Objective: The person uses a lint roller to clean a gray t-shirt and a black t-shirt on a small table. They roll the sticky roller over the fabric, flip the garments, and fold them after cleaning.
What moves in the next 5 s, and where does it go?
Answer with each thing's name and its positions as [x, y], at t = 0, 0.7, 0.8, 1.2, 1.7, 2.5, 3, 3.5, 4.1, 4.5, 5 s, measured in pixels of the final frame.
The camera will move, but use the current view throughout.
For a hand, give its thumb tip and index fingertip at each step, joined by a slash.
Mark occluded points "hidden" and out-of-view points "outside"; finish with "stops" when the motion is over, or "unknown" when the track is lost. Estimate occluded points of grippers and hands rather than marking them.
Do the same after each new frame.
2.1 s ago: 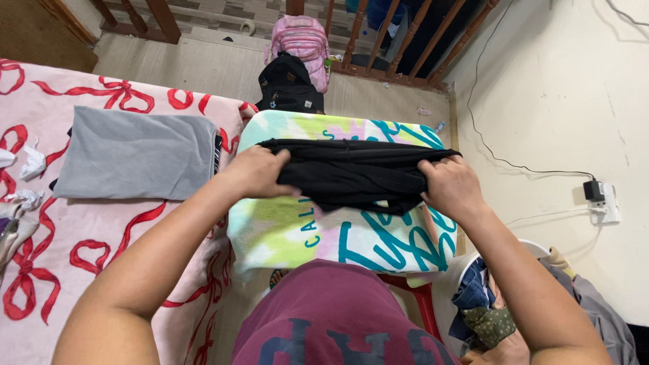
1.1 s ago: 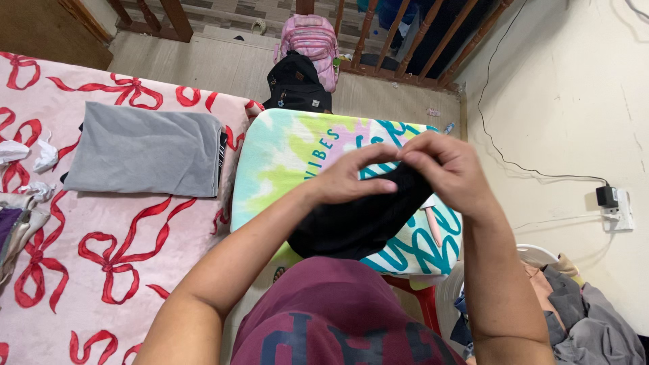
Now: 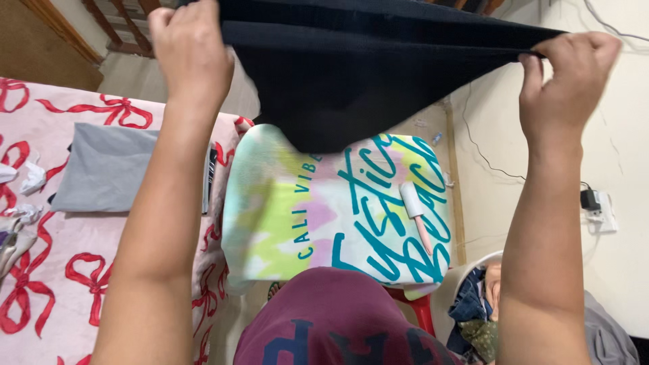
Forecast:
black sleeveless t-shirt: [345, 71] [328, 180] [328, 178] [321, 180] [349, 88] [337, 188] [331, 183] [329, 193] [329, 186] [332, 180] [326, 183]
white lint roller with pink handle: [416, 213] [416, 213] [416, 213] [416, 213] [416, 213] [419, 204] [374, 197] [320, 146] [299, 151] [292, 197] [337, 131]
left hand: [207, 43]/[213, 27] [264, 234]/[254, 224] [267, 228]/[263, 218] [236, 235]/[235, 224] [218, 76]/[235, 59] [267, 248]/[263, 246] [264, 243]/[257, 240] [264, 245]/[258, 241] [263, 242]/[258, 237] [263, 245]/[257, 239] [260, 242]/[253, 228]
right hand: [531, 77]/[530, 78] [396, 247]/[405, 242] [394, 240]/[405, 231] [402, 242]/[404, 232] [498, 89]/[496, 79] [424, 244]/[425, 244] [396, 224]/[397, 214] [345, 165]/[334, 156] [330, 170]/[317, 164] [329, 210]/[316, 201] [361, 165]/[357, 147]

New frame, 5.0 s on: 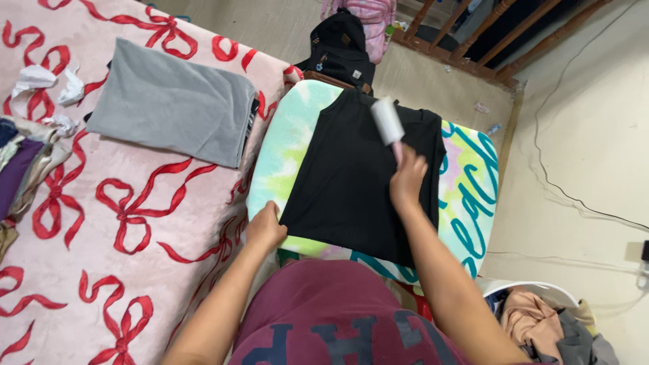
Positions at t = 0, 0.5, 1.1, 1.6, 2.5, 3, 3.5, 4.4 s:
white lint roller with pink handle: [391, 133] [426, 169] [421, 158] [360, 202] [421, 241] [368, 238] [362, 238] [364, 217]
left hand: [280, 226]/[275, 209] [334, 228]/[321, 191] [338, 237]/[320, 193] [334, 240]/[318, 195] [331, 237]/[315, 194] [324, 235]/[316, 195] [318, 237]/[314, 198] [317, 240]/[313, 200]
right hand: [404, 167]/[405, 147] [433, 196]/[436, 177] [429, 182]/[430, 169] [379, 232]/[369, 213] [414, 274]/[425, 262] [373, 273]/[379, 255] [370, 270]/[373, 253] [384, 251]/[380, 232]

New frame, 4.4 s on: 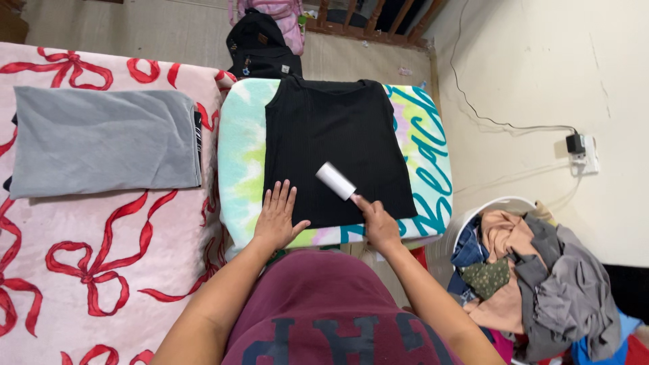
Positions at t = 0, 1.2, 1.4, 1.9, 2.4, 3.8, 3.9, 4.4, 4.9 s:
black sleeveless t-shirt: [335, 152] [335, 152] [335, 152] [335, 152] [333, 154] [318, 177] stops
white lint roller with pink handle: [345, 189] [321, 144] [344, 95] [311, 98] [385, 160] [389, 140] [357, 175] [359, 118] [319, 102]
left hand: [309, 222]/[292, 186] [310, 207]/[277, 159] [309, 207]/[277, 158] [308, 206]/[274, 159] [275, 180]/[259, 174] [329, 237]/[327, 205] [313, 230]/[301, 197] [274, 203]/[260, 179] [272, 204]/[255, 178]
right hand: [372, 212]/[363, 197] [350, 157]/[333, 148] [354, 123]/[354, 106] [333, 126]/[324, 105] [395, 182]/[400, 177] [407, 163]/[404, 151] [383, 190]/[370, 184] [373, 139]/[371, 128] [339, 120]/[332, 107]

